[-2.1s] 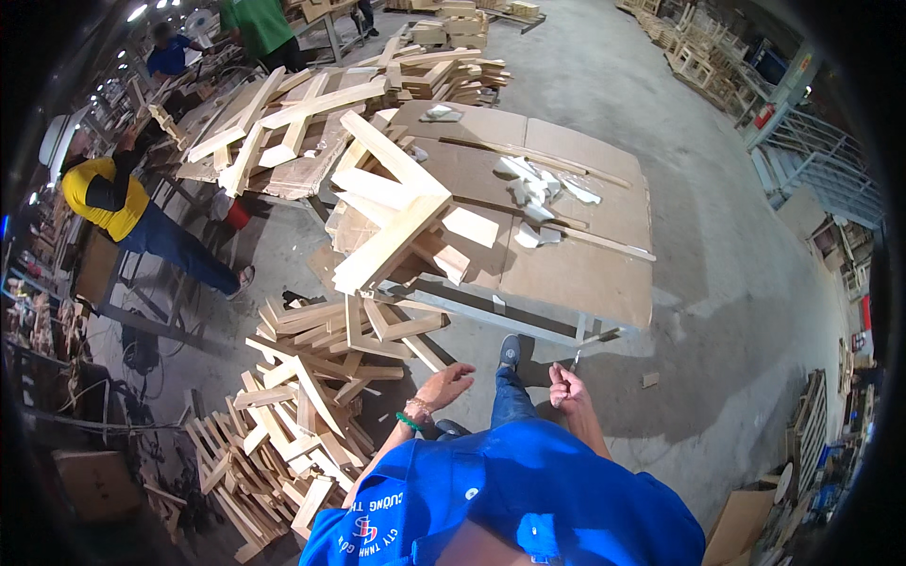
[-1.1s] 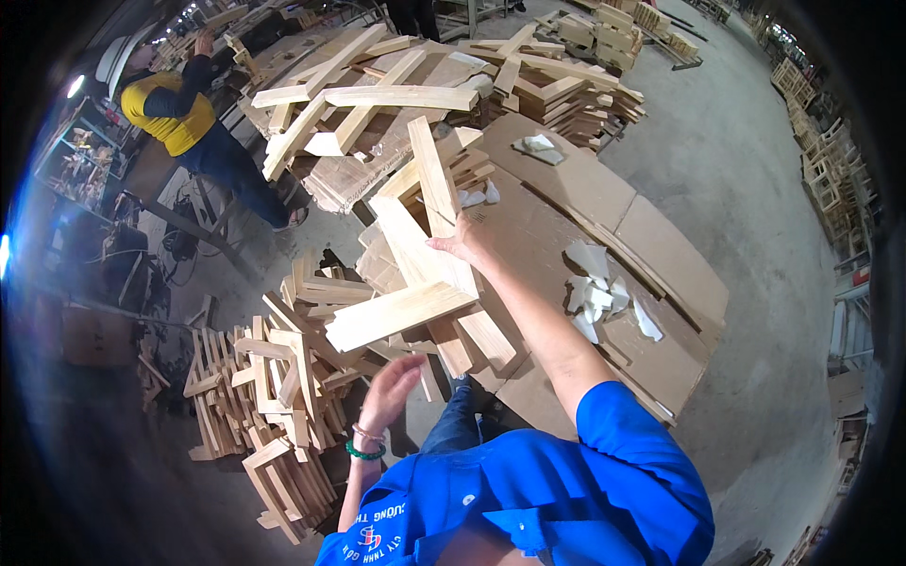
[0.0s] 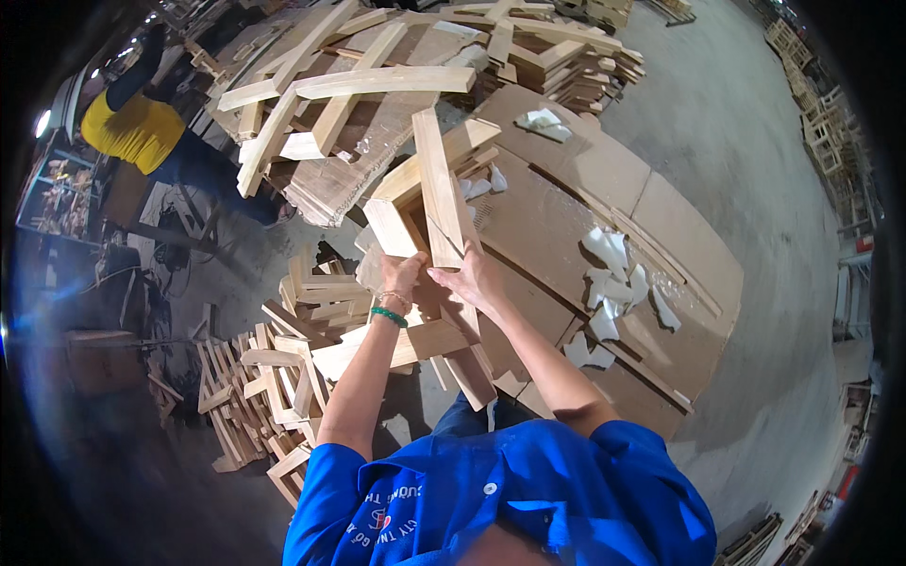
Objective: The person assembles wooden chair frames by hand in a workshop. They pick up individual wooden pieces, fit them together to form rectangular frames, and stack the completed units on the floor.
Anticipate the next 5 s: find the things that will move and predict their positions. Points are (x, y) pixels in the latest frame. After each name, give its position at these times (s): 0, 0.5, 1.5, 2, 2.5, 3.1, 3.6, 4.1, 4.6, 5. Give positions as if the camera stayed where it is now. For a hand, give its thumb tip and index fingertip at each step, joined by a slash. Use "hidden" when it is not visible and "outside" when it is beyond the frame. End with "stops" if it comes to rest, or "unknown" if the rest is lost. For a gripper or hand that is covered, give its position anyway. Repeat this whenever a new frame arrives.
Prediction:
stack of L-shaped wooden frames: (429, 255) (437, 261) (438, 244) (440, 254) (448, 260) (461, 265) (454, 258) (441, 276) (583, 325) (674, 459)
thin metal hand tool: hidden hidden hidden (507, 240) (495, 228) hidden hidden (494, 278) (621, 381) (679, 503)
left hand: (425, 256)/(416, 252) (420, 254)/(420, 260) (399, 225)/(418, 228) (388, 251)/(411, 260) (387, 235)/(421, 239) (399, 253)/(428, 253) (405, 243)/(427, 245) (407, 268)/(423, 270) (577, 302)/(586, 318) (697, 450)/(693, 456)
right hand: (431, 273)/(462, 243) (450, 268)/(475, 244) (479, 246)/(480, 244) (494, 240)/(493, 247) (488, 237)/(488, 250) (483, 255)/(479, 265) (470, 247)/(467, 256) (481, 289)/(476, 291) (606, 387)/(601, 374) (673, 501)/(665, 497)

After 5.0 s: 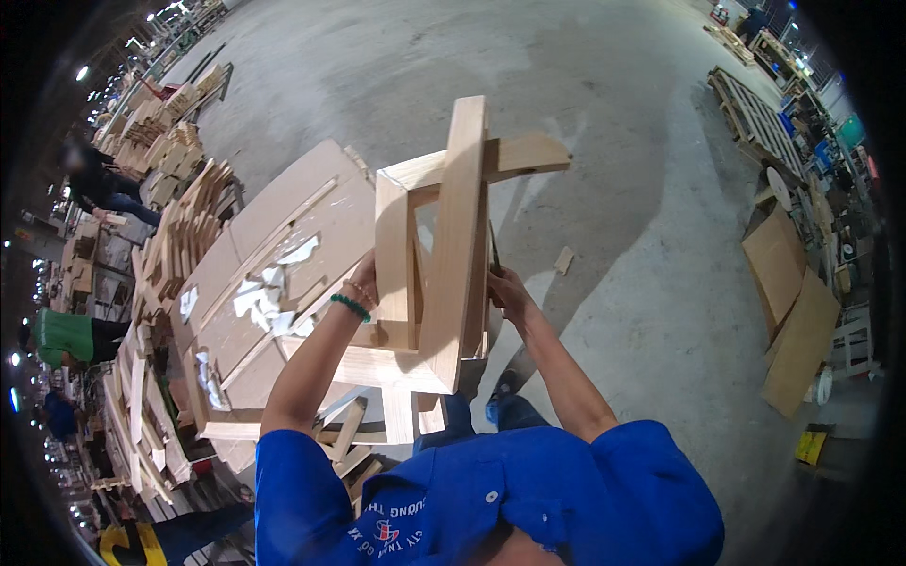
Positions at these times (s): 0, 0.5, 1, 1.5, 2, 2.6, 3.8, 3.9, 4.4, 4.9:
stack of L-shaped wooden frames: (432, 262) (483, 195) (447, 126) (380, 111) (308, 111) (296, 152) (215, 139) (210, 137) (193, 141) (181, 156)
thin metal hand tool: (494, 255) (458, 182) (430, 131) (410, 96) (331, 90) (306, 124) (225, 123) (219, 120) hidden hidden
left hand: (396, 243)/(410, 246) (450, 161)/(463, 168) (421, 111)/(429, 112) (350, 117)/(360, 115) (287, 128)/(295, 122) (303, 176)/(307, 172) (203, 154)/(206, 148) (196, 148)/(197, 143) (181, 155)/(183, 149) (175, 167)/(174, 162)
right hand: (479, 268)/(478, 275) (521, 198)/(517, 207) (481, 124)/(482, 131) (402, 101)/(406, 111) (331, 95)/(338, 98) (310, 118)/(312, 129) (225, 123)/(225, 133) (217, 124)/(219, 129) (200, 129)/(202, 133) (184, 148)/(186, 148)

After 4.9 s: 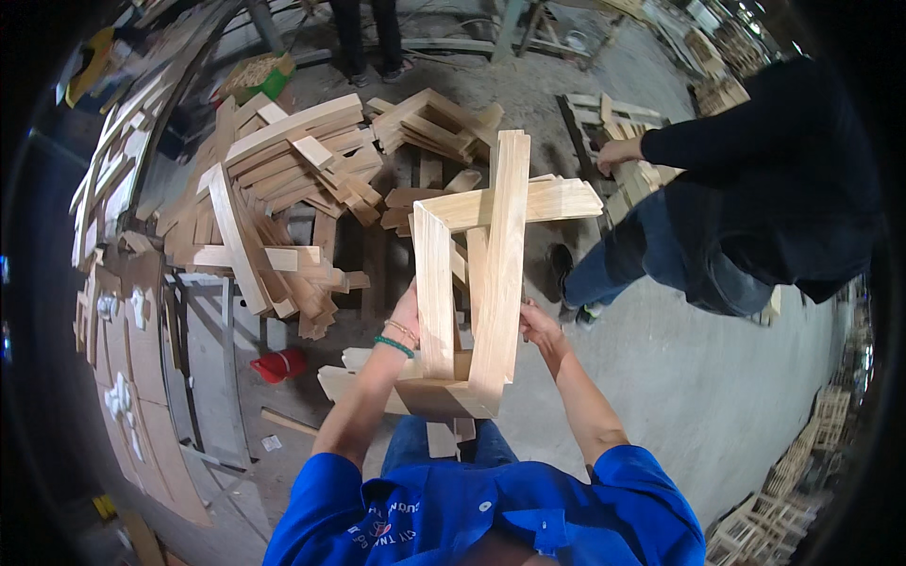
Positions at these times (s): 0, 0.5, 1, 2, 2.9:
stack of L-shaped wooden frames: (467, 290) (459, 251) (447, 251) (452, 240) (450, 238)
thin metal hand tool: hidden hidden (478, 234) (485, 228) (509, 220)
right hand: (507, 297)/(505, 300) (495, 251)/(489, 253) (475, 243)/(473, 246) (479, 237)/(479, 242) (500, 230)/(500, 231)

